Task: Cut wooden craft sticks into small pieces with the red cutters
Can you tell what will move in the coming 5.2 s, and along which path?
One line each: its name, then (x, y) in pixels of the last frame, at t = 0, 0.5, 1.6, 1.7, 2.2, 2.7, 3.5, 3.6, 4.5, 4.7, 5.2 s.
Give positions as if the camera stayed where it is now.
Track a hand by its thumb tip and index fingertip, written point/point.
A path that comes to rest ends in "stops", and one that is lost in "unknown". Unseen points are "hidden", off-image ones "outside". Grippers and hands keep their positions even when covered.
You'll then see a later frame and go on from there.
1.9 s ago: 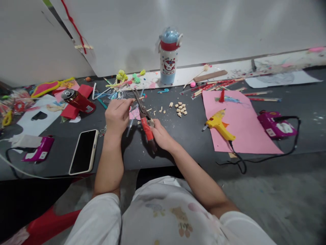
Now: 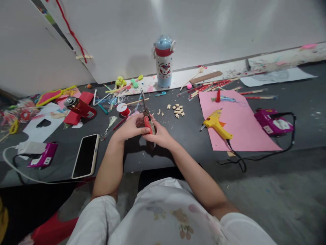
red-handled cutters: (147, 118) (146, 117) (141, 122) (140, 122) (139, 123) (139, 123) (138, 121) (139, 121) (147, 118) (146, 117) (145, 117)
left hand: (151, 131)/(153, 119) (152, 132)/(153, 119) (130, 110)/(129, 104) (131, 110)/(130, 106) (130, 110)/(132, 109) (128, 111)/(133, 110) (127, 113)/(132, 112) (129, 112)/(132, 109) (153, 132)/(154, 118) (151, 133)/(153, 119) (152, 132)/(152, 120)
right hand: (142, 136)/(145, 125) (142, 136)/(145, 125) (148, 128)/(146, 126) (146, 130)/(145, 127) (144, 131)/(145, 129) (144, 130)/(145, 130) (140, 140)/(145, 133) (140, 138)/(146, 132) (143, 136)/(148, 116) stops

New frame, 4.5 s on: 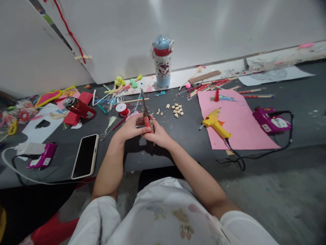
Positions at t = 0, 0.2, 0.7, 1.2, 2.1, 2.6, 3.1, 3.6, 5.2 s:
red-handled cutters: (147, 117) (145, 117) (144, 117) (144, 117) (139, 122) (140, 122) (140, 121) (146, 117) (146, 114)
left hand: (152, 132)/(153, 118) (151, 132)/(152, 119) (151, 131)/(151, 120) (130, 111)/(130, 110) (127, 111)/(130, 113) (129, 111)/(132, 110) (130, 111)/(133, 109) (148, 124)/(151, 118) (136, 117)/(139, 112)
right hand: (142, 135)/(147, 116) (142, 135)/(147, 116) (142, 135)/(146, 117) (145, 124)/(147, 124) (146, 133)/(147, 129) (144, 128)/(146, 129) (139, 136)/(145, 131) (141, 131)/(145, 124) (141, 131)/(147, 122)

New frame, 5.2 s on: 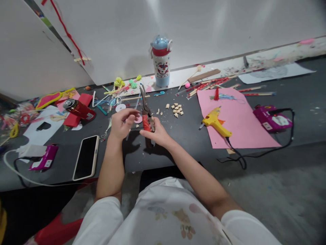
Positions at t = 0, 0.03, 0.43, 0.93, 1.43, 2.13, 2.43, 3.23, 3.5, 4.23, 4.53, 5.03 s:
red-handled cutters: (146, 114) (146, 114) (139, 122) (137, 122) (137, 124) (137, 123) (138, 123) (139, 121) (144, 118) (142, 118) stops
left hand: (136, 118)/(139, 112) (132, 115)/(135, 112) (130, 112)/(130, 108) (126, 114)/(130, 111) (127, 113)/(131, 113) (126, 116)/(131, 118) (127, 115)/(132, 114) (128, 112)/(129, 106) (136, 119)/(137, 117) (147, 131)/(147, 115) stops
right hand: (141, 131)/(147, 122) (142, 129)/(147, 122) (144, 130)/(146, 128) (142, 132)/(145, 130) (140, 135)/(144, 131) (141, 132)/(145, 131) (143, 127)/(145, 132) (139, 136)/(145, 132) (141, 132)/(145, 128) (138, 139)/(143, 122) stops

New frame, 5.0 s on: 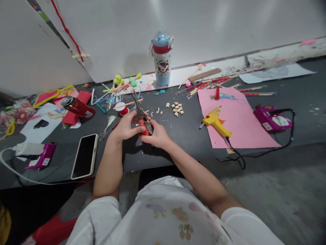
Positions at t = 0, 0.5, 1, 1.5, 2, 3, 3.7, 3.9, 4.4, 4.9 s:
red-handled cutters: (141, 116) (147, 114) (137, 120) (136, 121) (135, 121) (145, 115) (145, 114) (143, 115) (137, 119) (137, 120)
left hand: (146, 131)/(148, 114) (136, 115)/(136, 113) (127, 111)/(129, 109) (123, 114)/(126, 117) (124, 113)/(124, 121) (150, 126)/(152, 115) (149, 126)/(151, 114) (137, 116)/(139, 110) (126, 110)/(127, 107) (125, 110)/(128, 108)
right hand: (140, 137)/(143, 123) (141, 131)/(148, 121) (139, 139)/(144, 124) (139, 142)/(143, 125) (139, 143)/(142, 126) (141, 131)/(145, 122) (140, 132)/(145, 121) (139, 133)/(145, 124) (138, 138)/(143, 125) (146, 130)/(143, 126)

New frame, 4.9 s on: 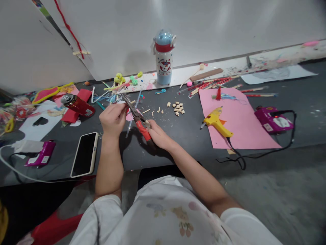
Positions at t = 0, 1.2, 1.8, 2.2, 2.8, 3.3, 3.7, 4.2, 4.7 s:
red-handled cutters: (138, 119) (138, 119) (145, 116) (145, 116) (143, 116) (144, 114) (138, 119) stops
left hand: (126, 109)/(129, 106) (127, 110)/(132, 109) (136, 112)/(136, 110) (151, 128)/(153, 116) (149, 129)/(150, 119) (137, 112)/(139, 110) (128, 109)/(128, 104) (128, 109)/(131, 105) (128, 110)/(132, 106)
right hand: (146, 129)/(144, 125) (138, 137)/(143, 127) (143, 127)/(145, 125) (140, 135)/(144, 117) (140, 136)/(145, 115) (140, 133)/(147, 121) (139, 138)/(144, 123) (144, 130)/(144, 126) (145, 129)/(144, 124)

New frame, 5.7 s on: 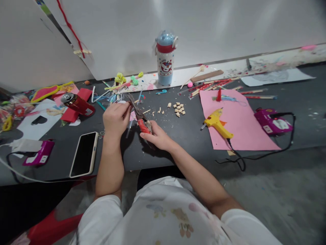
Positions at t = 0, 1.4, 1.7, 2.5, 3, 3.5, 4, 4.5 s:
left hand: (131, 109)/(132, 104) (132, 106)/(131, 102) (135, 105)/(134, 105) (134, 103)/(136, 108) (133, 105)/(134, 103) (127, 108)/(130, 108) (124, 111)/(129, 112) (125, 110)/(129, 111)

